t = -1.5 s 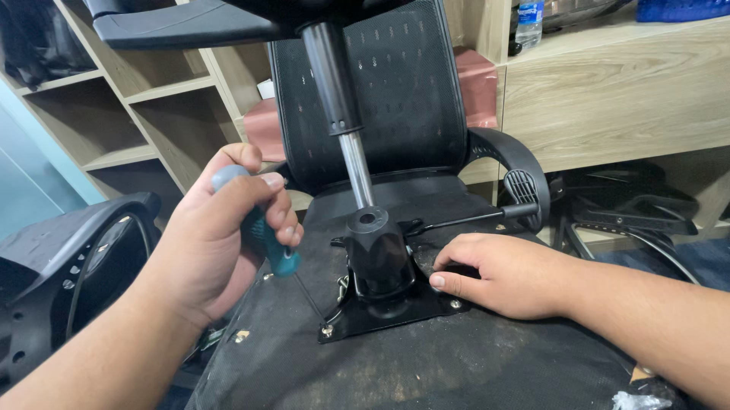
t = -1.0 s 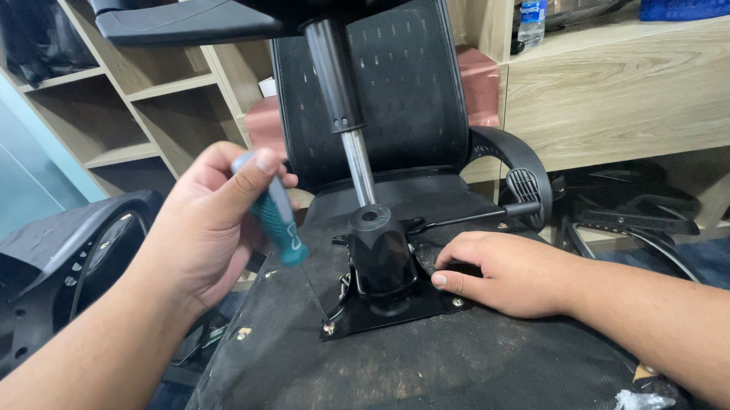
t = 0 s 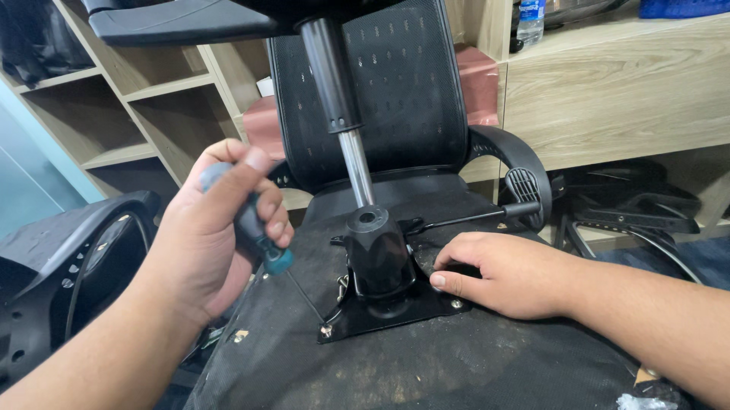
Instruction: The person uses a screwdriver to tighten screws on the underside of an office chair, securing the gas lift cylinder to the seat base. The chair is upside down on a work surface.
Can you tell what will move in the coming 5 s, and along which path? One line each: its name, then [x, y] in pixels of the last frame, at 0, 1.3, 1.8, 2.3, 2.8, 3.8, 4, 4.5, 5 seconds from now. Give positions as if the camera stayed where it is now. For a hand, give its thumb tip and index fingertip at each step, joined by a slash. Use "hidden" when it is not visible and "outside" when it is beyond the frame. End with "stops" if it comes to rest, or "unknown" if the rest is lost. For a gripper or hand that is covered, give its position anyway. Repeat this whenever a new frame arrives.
teal and grey screwdriver: [269, 249] [268, 250] [274, 251] [292, 236] [279, 236] [271, 248] [281, 236] [272, 246] [271, 248]
left hand: [259, 155]/[256, 158] [264, 156]/[252, 162] [270, 176]/[252, 172] [245, 153]/[280, 161] [220, 137]/[276, 151] [270, 166]/[255, 165] [224, 137]/[280, 159] [263, 151]/[249, 143] [265, 178]/[245, 174]

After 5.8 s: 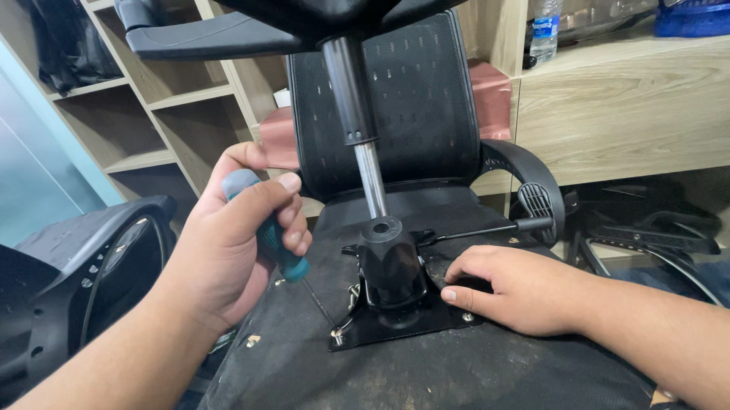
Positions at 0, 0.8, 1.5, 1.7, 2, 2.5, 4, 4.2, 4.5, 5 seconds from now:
teal and grey screwdriver: [286, 257] [288, 251] [291, 251] [303, 255] [303, 243] [308, 214] [305, 232] [306, 234] stops
left hand: [287, 179]/[273, 162] [259, 149]/[283, 170] [282, 157]/[278, 173] [265, 162]/[321, 179] [261, 174]/[303, 176] [268, 156]/[286, 144] [280, 170]/[294, 159] [283, 172]/[297, 160] [297, 181]/[283, 142] [284, 164]/[298, 139]

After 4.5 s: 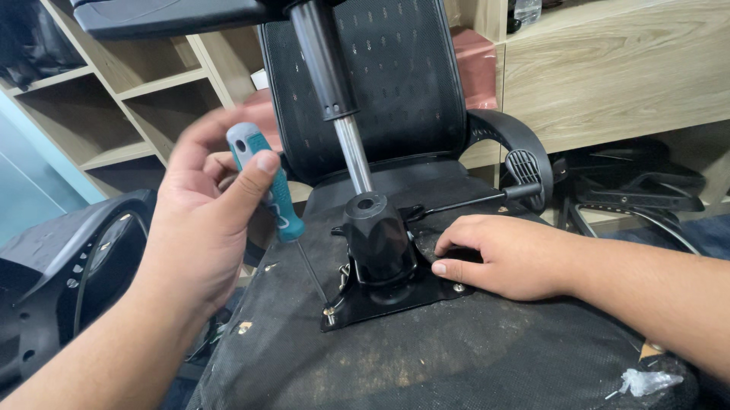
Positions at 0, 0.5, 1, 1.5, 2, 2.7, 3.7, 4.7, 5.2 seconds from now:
teal and grey screwdriver: [285, 218] [287, 219] [293, 220] [297, 219] [298, 205] [360, 253] [375, 219] stops
silver screw: [330, 315] [329, 317] [329, 316] [329, 315] [331, 320] [331, 320] [333, 316] [334, 287] [342, 286]
left hand: [267, 160]/[251, 119] [250, 142]/[266, 115] [281, 163]/[279, 116] [295, 170]/[286, 117] [289, 164]/[253, 92] [385, 276]/[389, 202] [335, 332]/[339, 318] [326, 291]/[339, 281] [327, 289]/[343, 273]
right hand: [435, 274]/[436, 258] [434, 275]/[436, 258] [435, 274]/[438, 257] [434, 275]/[436, 257] [435, 270]/[428, 246] [400, 296]/[391, 222] [437, 229]/[449, 186] stops

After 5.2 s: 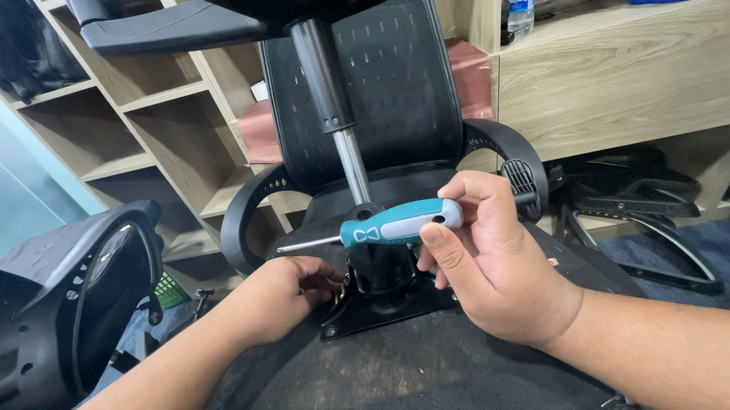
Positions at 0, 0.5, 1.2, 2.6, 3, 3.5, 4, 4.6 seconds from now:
teal and grey screwdriver: [371, 231] [425, 165] [486, 194] [459, 203] [449, 209] [442, 212] [458, 196] [446, 211]
left hand: [324, 297]/[340, 280] [323, 290]/[336, 278] [334, 283]/[352, 217] [345, 286]/[357, 216] [352, 282]/[358, 214] [375, 258]/[362, 205] [373, 257]/[363, 207] [370, 263]/[363, 212]
right hand: [428, 241]/[440, 199] [500, 135]/[508, 109] [508, 124]/[497, 104] [445, 143]/[434, 120] [404, 155]/[423, 145] [403, 167]/[410, 154] [458, 153]/[423, 112] [412, 171]/[419, 130]

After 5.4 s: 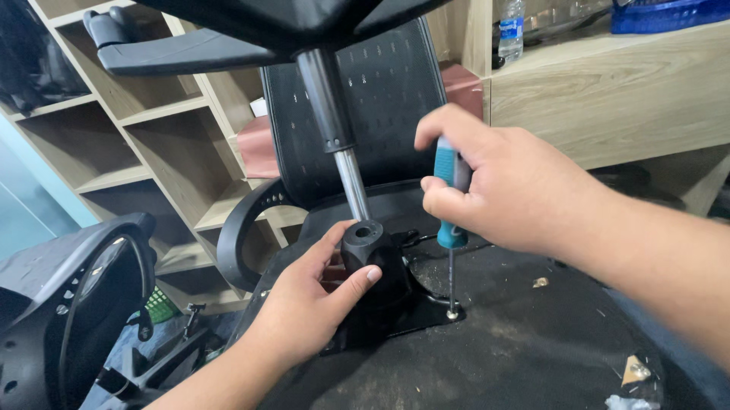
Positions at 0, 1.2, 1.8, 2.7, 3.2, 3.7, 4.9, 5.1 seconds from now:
right hand: [426, 193]/[427, 151] [438, 173]/[418, 147] [440, 190]/[433, 157] [432, 192]/[413, 160] [413, 187]/[436, 163] [440, 188]/[424, 163] [428, 179]/[412, 178] [410, 159]/[439, 206]

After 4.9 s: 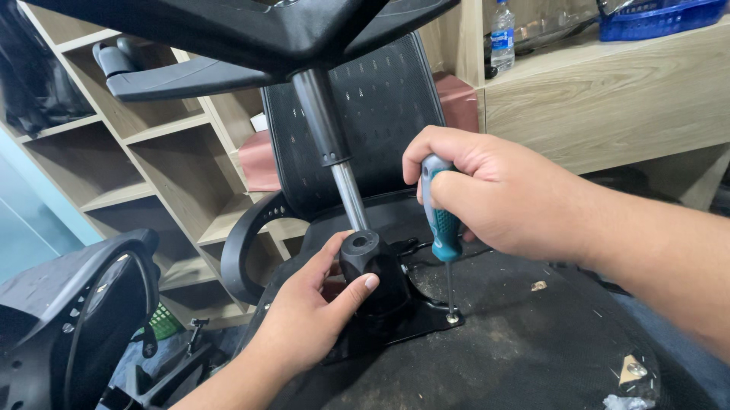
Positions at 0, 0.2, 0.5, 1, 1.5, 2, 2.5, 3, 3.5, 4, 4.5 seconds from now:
right hand: [420, 192]/[406, 192] [403, 174]/[432, 217] [407, 178]/[413, 192] [442, 186]/[438, 164] [408, 184]/[431, 191] [427, 195]/[410, 174] [416, 190]/[443, 177] [425, 198]/[413, 174] [408, 181]/[425, 184] [431, 190]/[439, 184] [406, 180]/[423, 224]

